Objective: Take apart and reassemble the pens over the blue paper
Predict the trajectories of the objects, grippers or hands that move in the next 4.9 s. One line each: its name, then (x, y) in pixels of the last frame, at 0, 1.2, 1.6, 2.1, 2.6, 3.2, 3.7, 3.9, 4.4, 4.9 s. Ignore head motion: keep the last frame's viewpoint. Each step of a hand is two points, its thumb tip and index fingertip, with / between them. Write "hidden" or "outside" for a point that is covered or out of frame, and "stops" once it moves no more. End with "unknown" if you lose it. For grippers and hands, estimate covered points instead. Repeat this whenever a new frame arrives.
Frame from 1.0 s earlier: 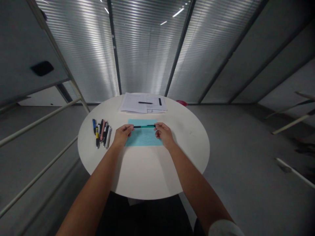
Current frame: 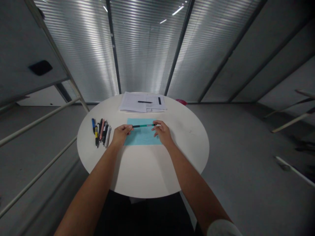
teal pen with black grip: (144, 125) (144, 128) (144, 128) (146, 129) (156, 127) (160, 126) (160, 127) (161, 125) (158, 125) (156, 126)
small silver pen tip: hidden hidden hidden (134, 129) (128, 128) hidden hidden hidden hidden hidden
left hand: (132, 127)/(132, 129) (134, 128)/(133, 129) (133, 127)/(133, 129) (134, 128)/(133, 129) (131, 129)/(130, 129) (137, 134)/(138, 134) (137, 133)/(139, 133) (137, 132)/(138, 132) (136, 131)/(138, 131) (135, 129)/(136, 130)
right hand: (154, 127)/(154, 124) (153, 127)/(152, 129) (154, 125)/(152, 127) (151, 132)/(150, 128) (161, 129)/(159, 127) (167, 127)/(163, 124) (165, 125)/(160, 121) (164, 126)/(159, 118) (160, 124)/(163, 114) (158, 125)/(159, 116)

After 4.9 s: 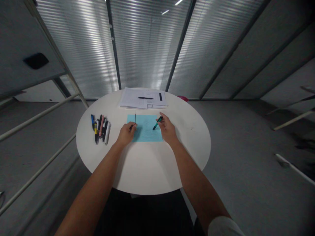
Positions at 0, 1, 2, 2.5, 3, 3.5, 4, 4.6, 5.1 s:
teal pen with black grip: (158, 123) (158, 128) (158, 123) (158, 124) (158, 124) (157, 125) (156, 125) (150, 128) (149, 129)
thin black ink refill: (135, 121) (142, 129) stops
left hand: (136, 125)/(137, 126) (139, 130)/(140, 126) (133, 130)/(135, 128) (130, 128)/(133, 126) (141, 133)/(142, 131) (142, 132)/(142, 132) (136, 123)/(136, 124) (140, 125)/(139, 125) (141, 126)/(140, 126)
right hand: (160, 121)/(161, 112) (161, 122)/(159, 122) (161, 127)/(162, 127) (161, 125)/(159, 124) (162, 126)/(159, 122) (157, 127)/(156, 123) (156, 126)/(154, 124) (148, 129)/(146, 127) (148, 130)/(146, 128)

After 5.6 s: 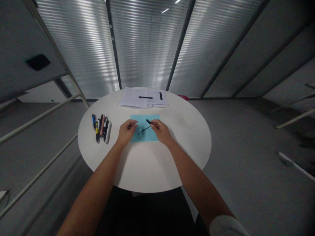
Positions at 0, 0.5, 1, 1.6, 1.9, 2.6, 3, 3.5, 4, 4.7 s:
teal pen with black grip: (152, 124) (160, 125) (160, 125) (159, 125) (153, 127) (153, 125) (151, 127) (151, 128) (154, 124) (157, 125)
thin black ink refill: (145, 129) (145, 129) (145, 129) (145, 129) (145, 129) (143, 122) (133, 120) (135, 121) (145, 114) hidden
left hand: (136, 126)/(138, 123) (133, 129)/(136, 127) (140, 133)/(140, 132) (140, 131)/(140, 132) (140, 132)/(141, 132) (143, 128)/(143, 130) (138, 121)/(139, 123) (138, 121)/(139, 123) (140, 128)/(141, 125) (140, 133)/(141, 133)
right hand: (151, 125)/(149, 123) (161, 127)/(160, 123) (161, 127)/(159, 124) (159, 126)/(159, 125) (152, 128)/(151, 126) (151, 126)/(150, 124) (149, 128)/(147, 125) (149, 130)/(144, 125) (150, 125)/(150, 123) (158, 119)/(155, 122)

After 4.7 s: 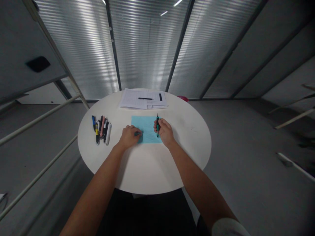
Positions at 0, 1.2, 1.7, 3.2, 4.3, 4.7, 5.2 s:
teal pen with black grip: (157, 127) (153, 129) (153, 130) (153, 125) (153, 128) (152, 128) (151, 129)
small silver pen tip: hidden hidden hidden (131, 128) (135, 123) (139, 125) (141, 127)
small pen spring: (141, 134) (141, 126) (143, 128) hidden hidden hidden hidden
left hand: (140, 134)/(141, 134) (139, 126)/(140, 124) (142, 127)/(141, 126) (132, 130)/(133, 125) (136, 125)/(136, 122) (140, 126)/(139, 124) (144, 129)/(143, 128)
right hand: (159, 120)/(155, 123) (149, 129)/(148, 129) (149, 130)/(147, 130) (154, 122)/(154, 122) (150, 128)/(149, 126) (149, 130)/(147, 127) (148, 131)/(146, 129)

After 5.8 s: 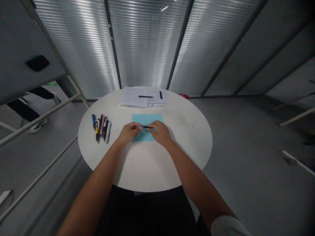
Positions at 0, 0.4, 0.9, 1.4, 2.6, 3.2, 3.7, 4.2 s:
teal pen with black grip: (150, 128) (150, 128) (148, 129) (149, 128) (148, 123) (148, 123) (153, 120) (168, 124)
small silver pen tip: (140, 127) (142, 128) (139, 127) (139, 125) (135, 122) (136, 123) (142, 128) hidden
left hand: (143, 128)/(142, 127) (144, 128)/(142, 131) (143, 130)/(142, 127) (142, 128)/(141, 126) (137, 124)/(137, 123) (137, 124)/(137, 123) (143, 130)/(143, 128) (137, 131)/(139, 130)
right hand: (147, 129)/(146, 127) (147, 129)/(146, 128) (149, 132)/(146, 125) (150, 130)/(148, 127) (155, 121)/(156, 123) (155, 120)/(159, 129) (162, 114)/(158, 118) (177, 112)/(170, 121)

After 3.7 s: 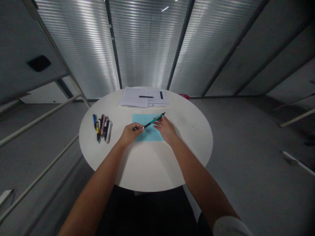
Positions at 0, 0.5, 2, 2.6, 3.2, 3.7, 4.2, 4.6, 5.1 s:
teal pen with black grip: (154, 120) (168, 124) (170, 121) (168, 127) (163, 122) (184, 120) (183, 122) (184, 124) (185, 127)
left hand: (144, 130)/(143, 128) (137, 131)/(140, 130) (137, 131)/(139, 130) (137, 131)/(140, 130) (137, 131)/(140, 130) (137, 131)/(139, 129) (120, 127)/(115, 126) (120, 128)/(118, 125) (129, 125)/(131, 123)
right hand: (162, 115)/(159, 118) (178, 112)/(171, 121) (166, 116)/(164, 123) (165, 115)/(165, 116) (162, 125)/(162, 116) (184, 125)/(184, 116) (182, 123)/(181, 119) (174, 121)/(170, 119) (167, 121)/(163, 119)

